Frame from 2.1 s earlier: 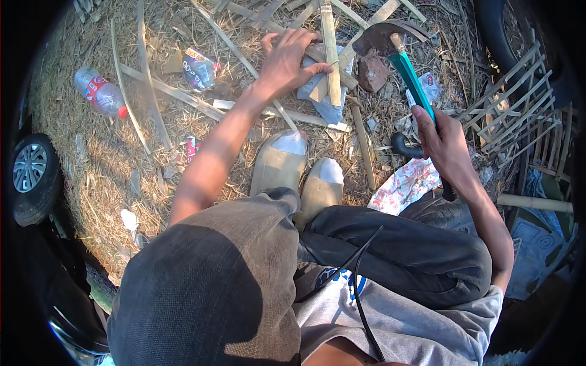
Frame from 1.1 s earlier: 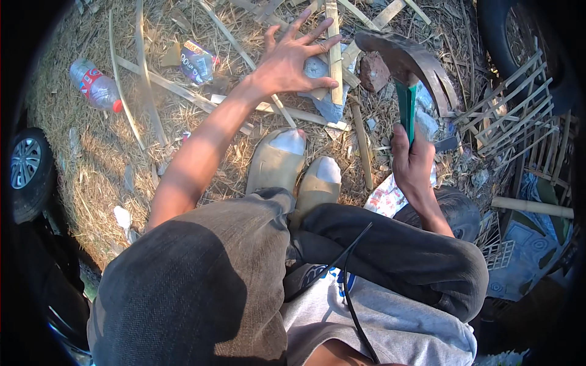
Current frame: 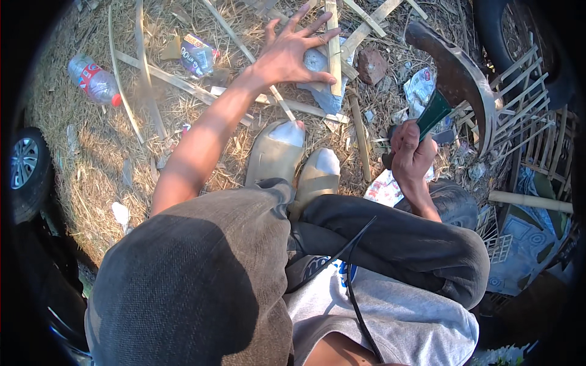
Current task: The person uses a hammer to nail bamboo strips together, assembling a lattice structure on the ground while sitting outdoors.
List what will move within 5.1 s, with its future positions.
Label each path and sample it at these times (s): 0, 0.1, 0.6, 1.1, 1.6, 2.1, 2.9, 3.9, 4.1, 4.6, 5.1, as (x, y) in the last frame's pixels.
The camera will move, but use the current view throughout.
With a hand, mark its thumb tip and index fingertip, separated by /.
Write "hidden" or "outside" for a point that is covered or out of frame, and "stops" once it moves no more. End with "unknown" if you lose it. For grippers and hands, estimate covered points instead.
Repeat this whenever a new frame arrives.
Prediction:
claw hammer with green and black handle: (432, 114) (422, 98) (418, 100) (428, 105) (451, 121) (375, 111) (370, 110) (381, 105) (381, 96) (410, 94) (384, 55)
right hand: (412, 125)/(403, 136) (409, 122)/(401, 137) (403, 114)/(396, 133) (405, 118)/(392, 133) (417, 121)/(402, 131) (380, 126)/(377, 128) (374, 118)/(372, 126) (373, 115)/(371, 145) (379, 113)/(375, 138) (421, 98)/(435, 106) (419, 52)/(427, 50)

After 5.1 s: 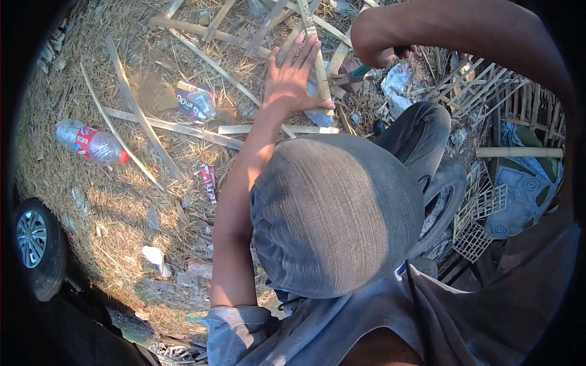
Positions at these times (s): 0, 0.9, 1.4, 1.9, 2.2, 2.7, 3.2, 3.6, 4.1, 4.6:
claw hammer with green and black handle: (363, 70) (383, 98) (369, 74) (365, 96) (373, 96) (364, 111) (346, 109) (310, 107) (291, 108) (334, 108)
right hand: (393, 63)/(399, 60) (387, 104)/(393, 115) (367, 86)/(379, 100) (358, 121)/(365, 130) (374, 115)/(385, 131) (359, 132)/(364, 136) (319, 126)/(313, 126) (261, 124)/(256, 133) (240, 119)/(250, 122) (312, 114)/(303, 129)

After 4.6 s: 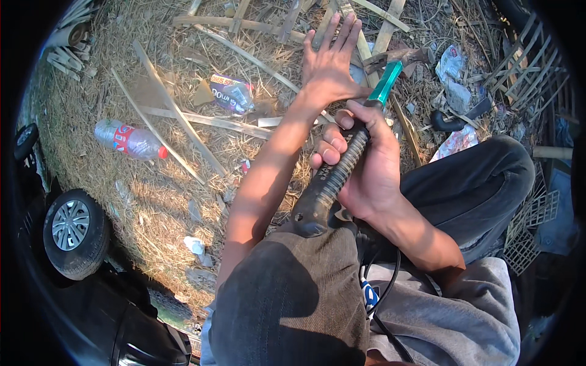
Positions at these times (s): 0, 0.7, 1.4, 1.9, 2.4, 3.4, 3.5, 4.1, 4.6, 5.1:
claw hammer with green and black handle: (380, 93) (317, 88) (297, 70) (458, 111) (410, 109) (474, 91) (467, 97) (436, 124) (424, 112) (435, 119)
left hand: (379, 95)/(357, 21) (371, 86)/(360, 22) (376, 95)/(357, 22) (371, 83)/(353, 14) (376, 87)/(361, 19) (377, 87)/(358, 17) (377, 87)/(359, 18) (372, 90)/(362, 18) stops
right hand: (354, 101)/(343, 120) (260, 92)/(252, 100) (250, 68)/(240, 78) (453, 68)/(456, 80) (402, 109)/(398, 124) (483, 118)/(489, 146) (483, 108)/(482, 142) (444, 135)/(422, 152) (441, 125)/(421, 146) (444, 128)/(422, 152)

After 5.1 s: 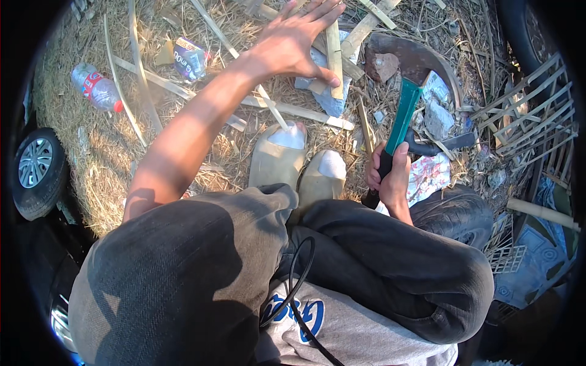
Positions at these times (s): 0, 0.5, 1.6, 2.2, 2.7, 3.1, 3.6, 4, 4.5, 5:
claw hammer with green and black handle: (400, 128) (394, 116) (473, 89) (411, 66) (368, 49) (278, 53) (279, 48) (333, 69) (365, 43) (273, 46)
left hand: (335, 82)/outside (335, 78)/outside (333, 80)/outside (341, 81)/outside (345, 79)/outside (336, 38)/outside (352, 61)/outside (332, 57)/outside (345, 79)/outside (343, 78)/outside
right hand: (408, 140)/(376, 163) (411, 130)/(379, 157) (490, 118)/(492, 105) (433, 81)/(437, 86) (353, 44)/(386, 73) (262, 24)/(245, 37) (201, 38)/(191, 49) (331, 12)/(331, 24) (428, 35)/(448, 58) (247, 49)/(232, 69)

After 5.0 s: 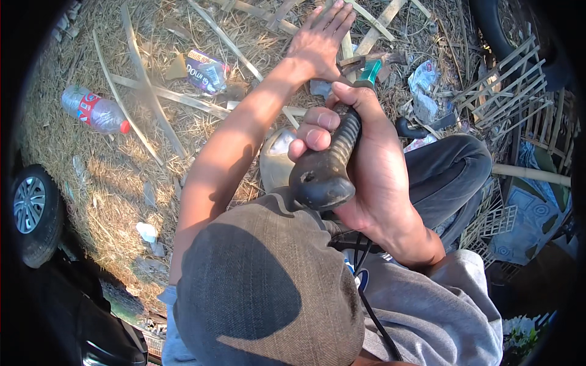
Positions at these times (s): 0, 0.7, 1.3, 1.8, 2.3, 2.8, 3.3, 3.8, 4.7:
claw hammer with green and black handle: (364, 82) (286, 51) (278, 37) (305, 54) (319, 61) (325, 63) (303, 68) (320, 57) (353, 49)
right hand: (342, 80)/(328, 93) (219, 38)/(209, 45) (218, 17)/(202, 31) (226, 43)/(205, 48) (387, 80)/(378, 89) (354, 67)/(363, 69) (366, 67)/(361, 72) (362, 61)/(358, 64) (402, 67)/(382, 69)

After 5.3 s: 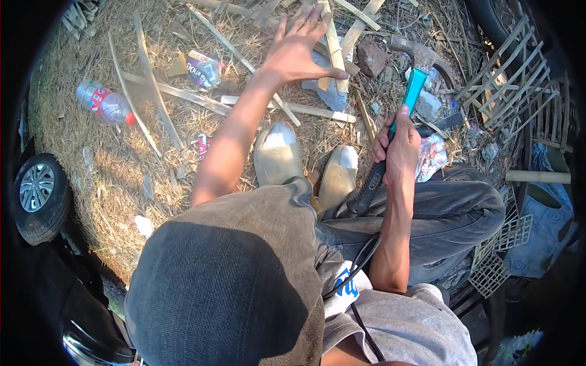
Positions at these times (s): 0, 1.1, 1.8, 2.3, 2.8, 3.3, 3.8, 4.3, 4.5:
claw hammer with green and black handle: (407, 102) (439, 102) (382, 103) (408, 107) (366, 99) (399, 101) (392, 110) (393, 118) (385, 106)
left hand: (344, 72)/(331, 10) (344, 79)/(328, 16) (337, 81)/(326, 16) (336, 80)/(326, 16) (337, 84)/(329, 20) (340, 79)/(329, 14) (341, 81)/(330, 8) (345, 80)/(336, 17) (347, 82)/(346, 18)
right hand: (406, 107)/(386, 121) (418, 106)/(389, 121) (383, 117)/(368, 139) (412, 105)/(383, 120) (375, 106)/(361, 131) (405, 103)/(378, 125) (402, 111)/(376, 128) (404, 118)/(377, 134) (393, 108)/(369, 127)

